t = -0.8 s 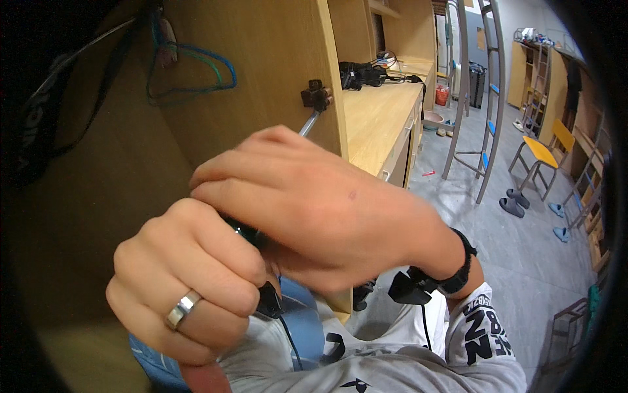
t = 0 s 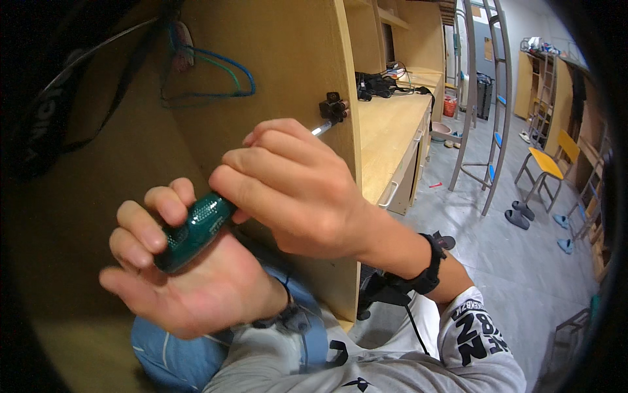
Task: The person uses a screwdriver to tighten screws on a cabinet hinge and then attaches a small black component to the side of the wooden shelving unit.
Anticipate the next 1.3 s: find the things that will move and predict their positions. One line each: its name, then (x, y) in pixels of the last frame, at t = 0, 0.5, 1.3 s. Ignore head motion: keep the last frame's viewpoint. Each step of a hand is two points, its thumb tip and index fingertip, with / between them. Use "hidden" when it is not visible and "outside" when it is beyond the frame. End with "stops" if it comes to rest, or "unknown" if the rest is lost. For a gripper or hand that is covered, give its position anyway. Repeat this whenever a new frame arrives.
green-handled screwdriver: (235, 196) (258, 213) (262, 195)
left hand: (109, 292)/(171, 288) (216, 387)/(225, 334) (167, 293)/(206, 297)
right hand: (247, 212)/(236, 177) (274, 239)/(259, 210) (438, 138)/(431, 126)

